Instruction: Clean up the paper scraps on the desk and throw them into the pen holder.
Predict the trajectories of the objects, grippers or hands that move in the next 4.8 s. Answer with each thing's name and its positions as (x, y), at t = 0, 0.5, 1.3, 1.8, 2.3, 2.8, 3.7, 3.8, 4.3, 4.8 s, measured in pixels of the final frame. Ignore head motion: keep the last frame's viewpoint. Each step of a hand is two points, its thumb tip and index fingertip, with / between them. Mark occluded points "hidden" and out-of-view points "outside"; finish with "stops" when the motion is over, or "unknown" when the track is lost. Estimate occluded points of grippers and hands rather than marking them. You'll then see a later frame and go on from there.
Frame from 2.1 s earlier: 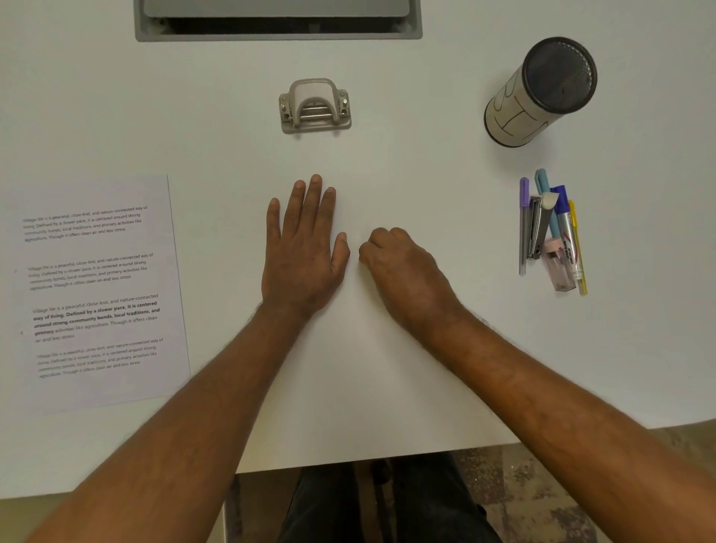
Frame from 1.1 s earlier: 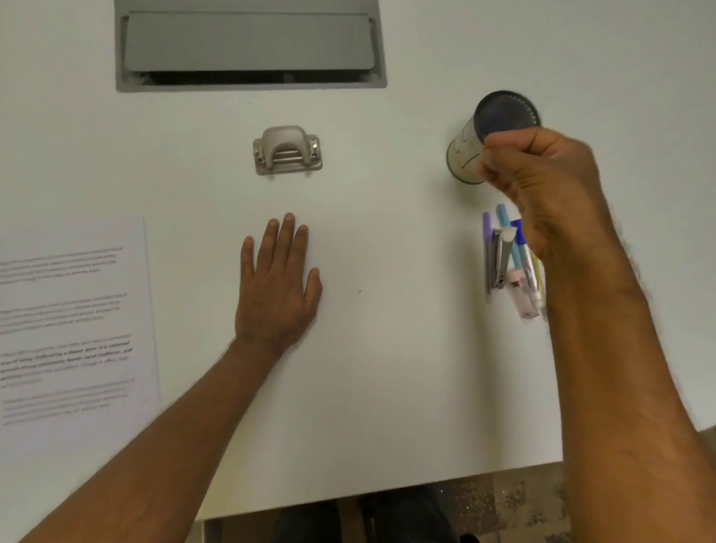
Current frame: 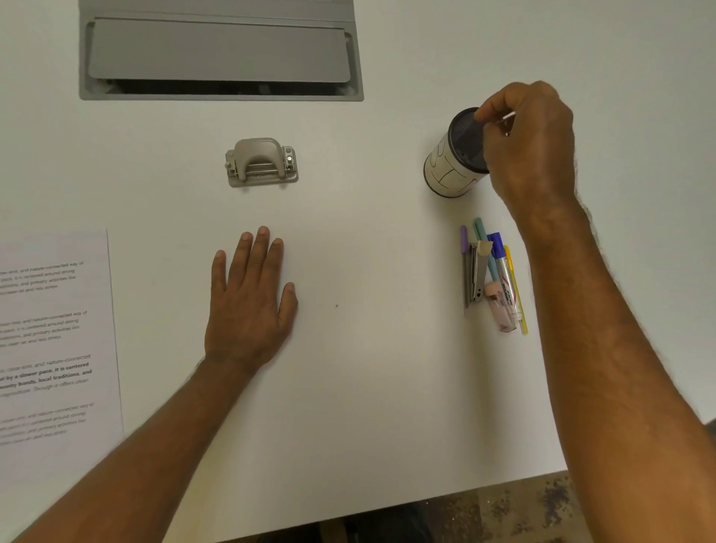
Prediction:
tiny paper scrap: (337, 306) (337, 306) (337, 306) (313, 300) (327, 295) hidden hidden hidden hidden hidden
right hand: (498, 123)/(486, 112) (344, 326)/(364, 290) (314, 313)/(328, 283) (317, 298)/(319, 296) (339, 290)/(338, 294) (456, 178)/(451, 181) (498, 116)/(499, 110) (497, 116)/(499, 111) (339, 329)/(359, 297) (329, 316)/(349, 287)

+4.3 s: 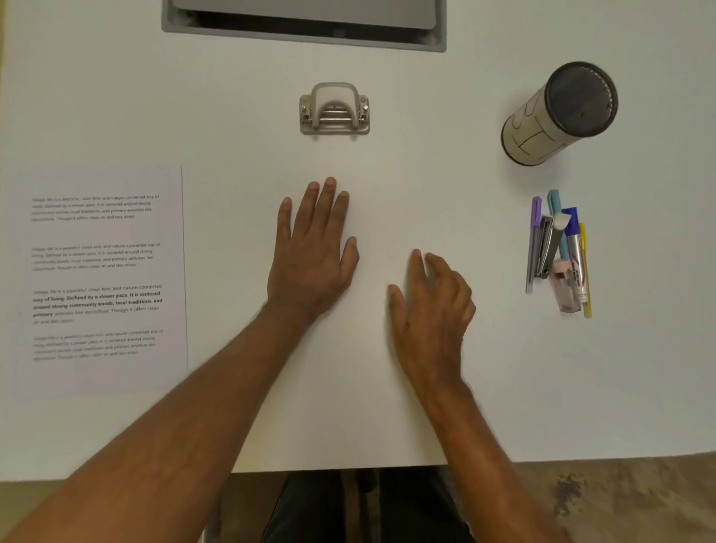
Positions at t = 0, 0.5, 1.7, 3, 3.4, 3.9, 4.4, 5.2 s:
right hand: (398, 288)/(420, 259) (389, 274)/(411, 248) (398, 258)/(392, 256) (538, 186)/(524, 180) (608, 87)/(601, 84) (626, 77)/(609, 71) (392, 291)/(418, 258) (365, 315)/(393, 272)

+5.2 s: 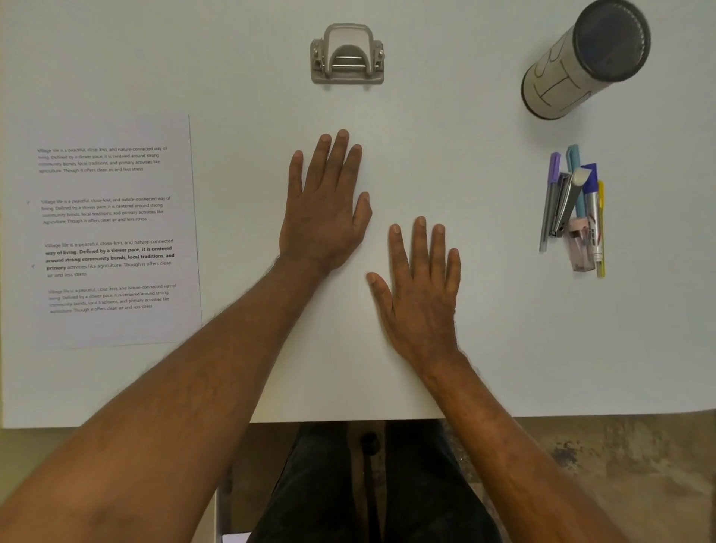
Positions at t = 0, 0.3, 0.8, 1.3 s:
left hand: (360, 191)/(347, 144) (358, 192)/(347, 145) (353, 212)/(339, 163) (346, 269)/(331, 210)
right hand: (377, 272)/(405, 229) (397, 253)/(428, 214) (376, 226)/(396, 181) (384, 284)/(403, 231)

